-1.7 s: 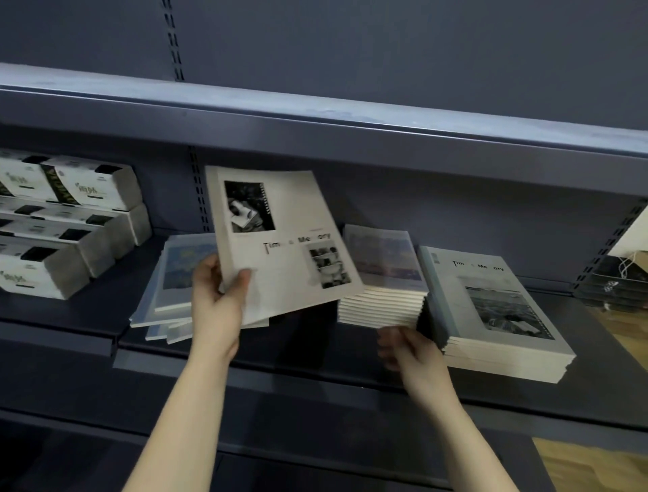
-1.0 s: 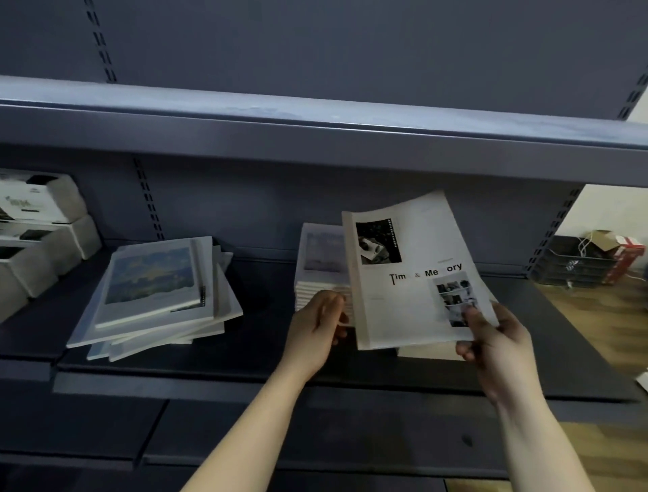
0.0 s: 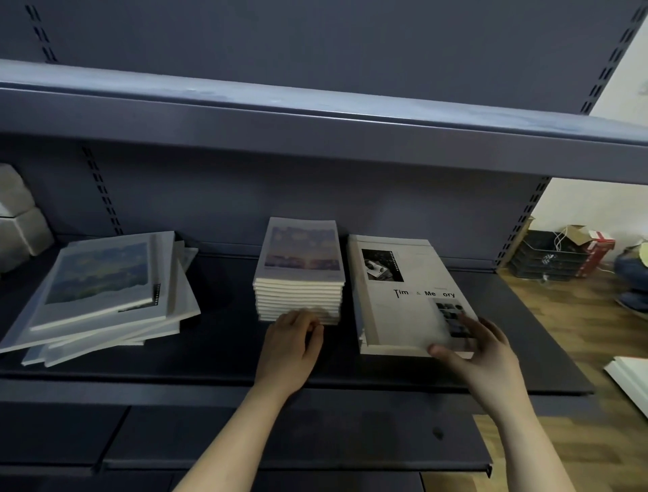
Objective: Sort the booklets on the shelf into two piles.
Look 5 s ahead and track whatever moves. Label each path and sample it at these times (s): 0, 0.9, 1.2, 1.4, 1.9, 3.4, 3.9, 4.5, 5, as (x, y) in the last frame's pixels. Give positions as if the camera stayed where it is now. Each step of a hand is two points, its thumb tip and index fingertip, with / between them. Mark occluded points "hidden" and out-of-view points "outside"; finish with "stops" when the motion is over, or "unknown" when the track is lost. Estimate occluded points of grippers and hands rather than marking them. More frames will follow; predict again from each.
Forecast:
large Time & Memory booklet with beige spine: (410, 292) (409, 279) stops
small booklet with blue and yellow lantern cover: (97, 277) (97, 277) (97, 277) (97, 277) (106, 273) (313, 256) (315, 270) (306, 252) (304, 244)
left hand: (320, 327)/(320, 330) (321, 327)/(320, 333) (305, 328)/(310, 334) (267, 321)/(274, 314) (110, 299)/(112, 289) (238, 298)/(247, 288) (240, 324)/(242, 303) (243, 326)/(246, 308) (245, 323)/(248, 304)
right hand: (431, 348)/(455, 317) (419, 324)/(446, 305) (417, 329)/(423, 320) (373, 333)/(369, 323) (277, 348)/(282, 337) (343, 280)/(335, 278) (314, 320)/(334, 288) (308, 288)/(327, 264) (302, 281)/(321, 260)

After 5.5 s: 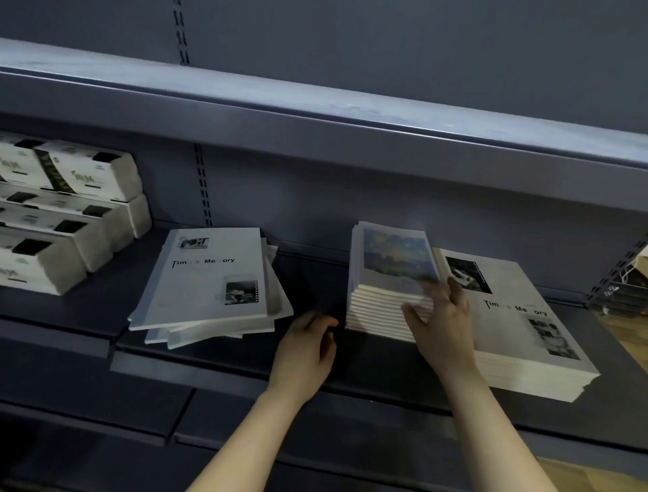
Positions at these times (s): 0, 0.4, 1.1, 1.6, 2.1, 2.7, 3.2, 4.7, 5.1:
large Time & Memory booklet with blue spine: (207, 275) (206, 274) (221, 253) (382, 253) (515, 298) (509, 315) (509, 307) stops
left hand: (331, 334)/(338, 320) (219, 293)/(206, 283) (172, 274)/(167, 261) (331, 288)/(325, 274) (416, 334)/(411, 338) (410, 342)/(410, 341) (408, 345)/(407, 353) (208, 304)/(196, 296) (215, 295)/(178, 292)
right hand: (406, 308)/(418, 280) (393, 350)/(391, 339) (364, 361)/(366, 351) (440, 305)/(439, 287) (595, 346)/(582, 327) (535, 371)/(549, 347) (531, 360)/(537, 341) (421, 350)/(413, 344) (429, 355)/(422, 348)

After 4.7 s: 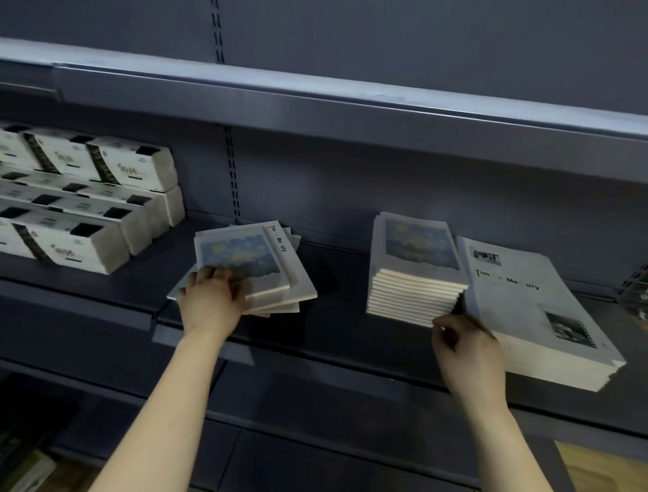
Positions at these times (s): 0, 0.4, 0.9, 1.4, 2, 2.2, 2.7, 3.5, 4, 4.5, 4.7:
small booklet with blue and yellow lantern cover: (241, 262) (241, 263) (267, 235) (414, 248) (434, 261) (435, 267) (422, 251) (417, 241) (423, 244) stops
large Time & Memory booklet with sideways title: (294, 267) (294, 267) (294, 267) (294, 267) (294, 267) (294, 267) (294, 267) (294, 267) (294, 267) (251, 266) (251, 265)
left hand: (239, 285)/(228, 277) (245, 276)/(211, 273) (253, 247)/(246, 240) (383, 262)/(375, 243) (364, 305)/(360, 301) (361, 307)/(359, 302) (363, 311)/(360, 308) (364, 310)/(364, 307) (354, 310)/(356, 304) (250, 280)/(238, 276) (255, 278)/(207, 273)
right hand: (441, 332)/(433, 326) (449, 338)/(442, 331) (432, 337)/(424, 334) (455, 282)/(446, 282) (462, 279)/(463, 280) (434, 307)/(465, 272) (425, 291)/(439, 261) (418, 281)/(435, 250) (444, 294)/(450, 277) (417, 339)/(411, 335) (408, 351)/(406, 342)

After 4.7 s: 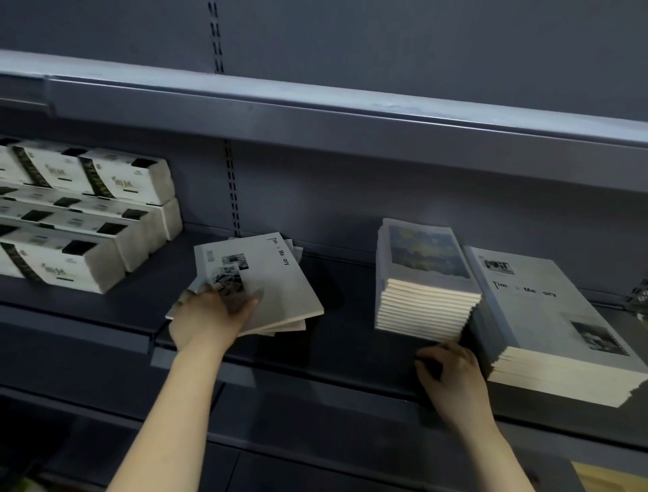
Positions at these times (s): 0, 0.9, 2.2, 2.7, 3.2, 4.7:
large Time & Memory booklet with sideways title: (253, 281) (394, 260) (600, 334) (577, 312) (560, 304) (550, 301)
small blue Want to do booklet: hidden (241, 281) (241, 281) (241, 281) (241, 281) (259, 269)
left hand: (258, 295)/(207, 291) (319, 284)/(312, 267) (442, 349)/(435, 353) (439, 349)/(434, 354) (440, 349)/(436, 354) (240, 284)/(231, 275)
right hand: (421, 369)/(418, 360) (462, 331)/(434, 340) (600, 383)/(616, 351) (580, 361)/(593, 332) (574, 355)/(586, 334) (408, 370)/(403, 363)

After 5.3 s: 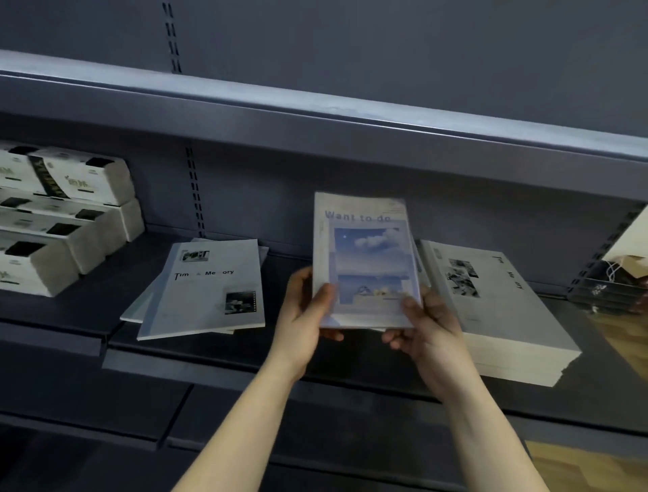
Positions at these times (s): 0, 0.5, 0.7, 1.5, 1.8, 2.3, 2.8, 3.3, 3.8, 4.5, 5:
small blue Want to do booklet: (366, 262) (389, 272) (388, 274) (380, 253) (380, 246) stops
large Time & Memory booklet with blue spine: (207, 287) (207, 287) (207, 287) (207, 287) (207, 287) (207, 287) (211, 284) (221, 282) (291, 224) (500, 278) (517, 316)
left hand: (332, 282)/(327, 273) (329, 317)/(329, 320) (330, 322)/(329, 322) (332, 321)/(330, 322) (332, 320)/(330, 321) (326, 331)/(329, 331) (197, 309)/(183, 299) (189, 292)/(168, 288) (248, 258)/(234, 246) (445, 309)/(432, 290) (409, 339)/(412, 335)
right hand: (406, 299)/(397, 290) (425, 291)/(421, 289) (424, 298)/(445, 282) (388, 288)/(393, 271) (387, 283)/(392, 265) (390, 284)/(402, 274) (374, 357)/(375, 348) (372, 361)/(374, 352) (374, 364)/(370, 351) (561, 333)/(550, 319) (570, 358)/(571, 358)

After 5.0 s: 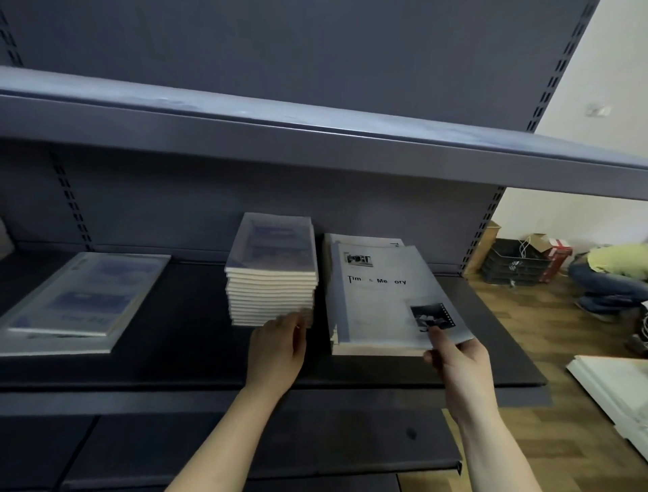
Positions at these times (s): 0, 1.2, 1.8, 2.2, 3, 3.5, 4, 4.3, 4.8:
large Time & Memory booklet with blue spine: (393, 295) (377, 275) (382, 273) stops
small blue fine Day booklet: (85, 294) (85, 294) (85, 294) (85, 294) (96, 293) (117, 264) (247, 255) (295, 249) (296, 267)
left hand: (301, 331)/(306, 326) (303, 341)/(306, 336) (283, 350)/(291, 345) (169, 342)/(174, 333) (85, 317)/(27, 312) (61, 287)/(54, 284) (201, 281)/(198, 276) (208, 299)/(220, 305) (214, 316)/(218, 327)
right hand: (432, 327)/(434, 327) (398, 322)/(406, 297) (369, 327)/(363, 320) (267, 356)/(261, 348) (251, 359)/(247, 349) (252, 358)/(246, 351) (269, 290)/(267, 282) (320, 281)/(311, 274) (295, 299)/(325, 262)

